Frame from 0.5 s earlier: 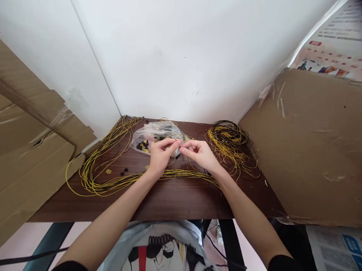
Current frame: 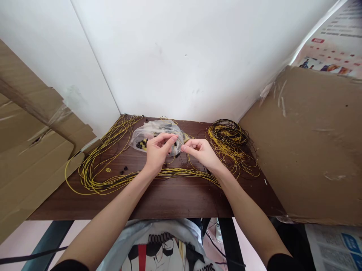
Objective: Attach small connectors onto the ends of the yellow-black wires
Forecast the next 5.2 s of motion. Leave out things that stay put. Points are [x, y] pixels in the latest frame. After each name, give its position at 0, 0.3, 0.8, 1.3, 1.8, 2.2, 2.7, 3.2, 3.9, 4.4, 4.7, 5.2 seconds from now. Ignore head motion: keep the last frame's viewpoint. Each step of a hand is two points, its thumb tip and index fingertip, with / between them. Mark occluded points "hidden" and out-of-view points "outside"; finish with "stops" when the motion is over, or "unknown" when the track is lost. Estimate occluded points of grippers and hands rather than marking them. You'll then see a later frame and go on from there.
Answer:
left hand: [178, 138]/[177, 138] [181, 140]/[179, 142] [179, 138]/[178, 141] [178, 138]/[177, 140] [181, 142]/[183, 143] [181, 142]/[183, 142] [181, 142]/[182, 144] [180, 139]/[179, 136] [182, 144]/[180, 138] [181, 143]/[179, 138] [181, 143]/[179, 137] [181, 144]/[184, 143]
right hand: [181, 147]/[183, 153] [181, 146]/[179, 152] [192, 143]/[188, 146] [200, 148]/[194, 149] [182, 145]/[179, 147] [182, 146]/[180, 147] [181, 145]/[182, 145] [183, 143]/[183, 145] [183, 144]/[183, 144] [181, 145]/[182, 146] stops

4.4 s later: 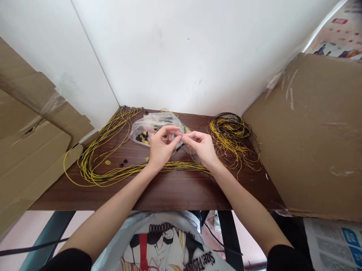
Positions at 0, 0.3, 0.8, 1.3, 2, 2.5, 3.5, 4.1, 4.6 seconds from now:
left hand: [182, 136]/[179, 130] [182, 136]/[179, 130] [181, 137]/[184, 136] [182, 137]/[184, 137] [186, 139]/[187, 137] [178, 133]/[181, 130] [184, 139]/[185, 137] [180, 137]/[180, 138] [184, 137]/[180, 139]
right hand: [182, 137]/[182, 139] [182, 138]/[182, 139] [184, 137]/[185, 140] [184, 138]/[185, 140] [185, 141]/[184, 141] [187, 137]/[189, 141] [185, 139]/[185, 141] [187, 136]/[185, 127] [184, 140]/[177, 137]

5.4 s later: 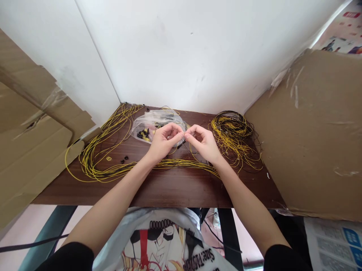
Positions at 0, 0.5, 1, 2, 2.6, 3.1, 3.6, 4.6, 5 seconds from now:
small black connector: [181, 145] [181, 145] [181, 145] [181, 145] [184, 141] [185, 136] [184, 134] [186, 139] [187, 138]
left hand: [185, 134]/[182, 136] [185, 135]/[185, 135] [184, 134]/[182, 137] [180, 149]/[179, 145] [183, 141]/[184, 140] [186, 138]/[185, 136] [185, 135]/[184, 132] [187, 141]/[185, 139] [187, 142]/[189, 141]

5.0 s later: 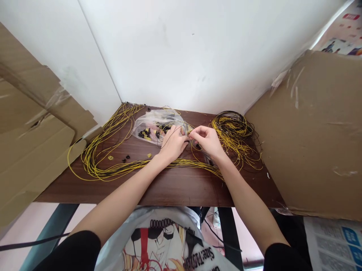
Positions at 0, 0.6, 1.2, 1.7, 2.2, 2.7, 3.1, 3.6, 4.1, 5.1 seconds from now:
small black connector: [187, 138] [186, 131] [186, 132] [181, 127] [183, 129] [186, 134] stops
left hand: [187, 142]/[189, 141] [187, 131]/[188, 130] [188, 133]/[187, 129] [183, 128]/[183, 123] [185, 131]/[186, 127] [187, 136]/[189, 133] [187, 134]/[188, 132] [188, 133]/[185, 133] [188, 131]/[184, 135] [189, 134]/[184, 138]
right hand: [191, 134]/[191, 136] [194, 131]/[194, 133] [190, 132]/[190, 135] [186, 147]/[186, 149] [191, 131]/[191, 133] [195, 127]/[195, 130] [190, 133]/[191, 136] [188, 136]/[189, 138] stops

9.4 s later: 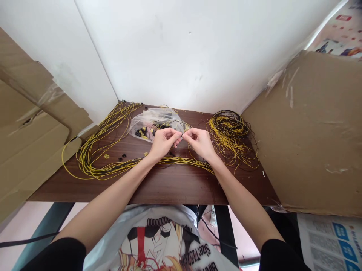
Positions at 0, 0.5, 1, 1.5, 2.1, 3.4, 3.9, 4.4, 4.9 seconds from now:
left hand: [185, 134]/[181, 138] [181, 129]/[178, 134] [183, 132]/[180, 137] [184, 134]/[181, 136] [185, 134]/[184, 132] [183, 133]/[182, 133] [184, 133]/[181, 133] [185, 134]/[182, 135] [186, 136]/[186, 127]
right hand: [183, 136]/[183, 139] [181, 134]/[183, 135] [182, 134]/[188, 131] [181, 135]/[185, 136] [184, 132]/[188, 131] [185, 132]/[185, 135] [184, 132]/[184, 135] [183, 133]/[184, 136] [185, 130]/[185, 134]

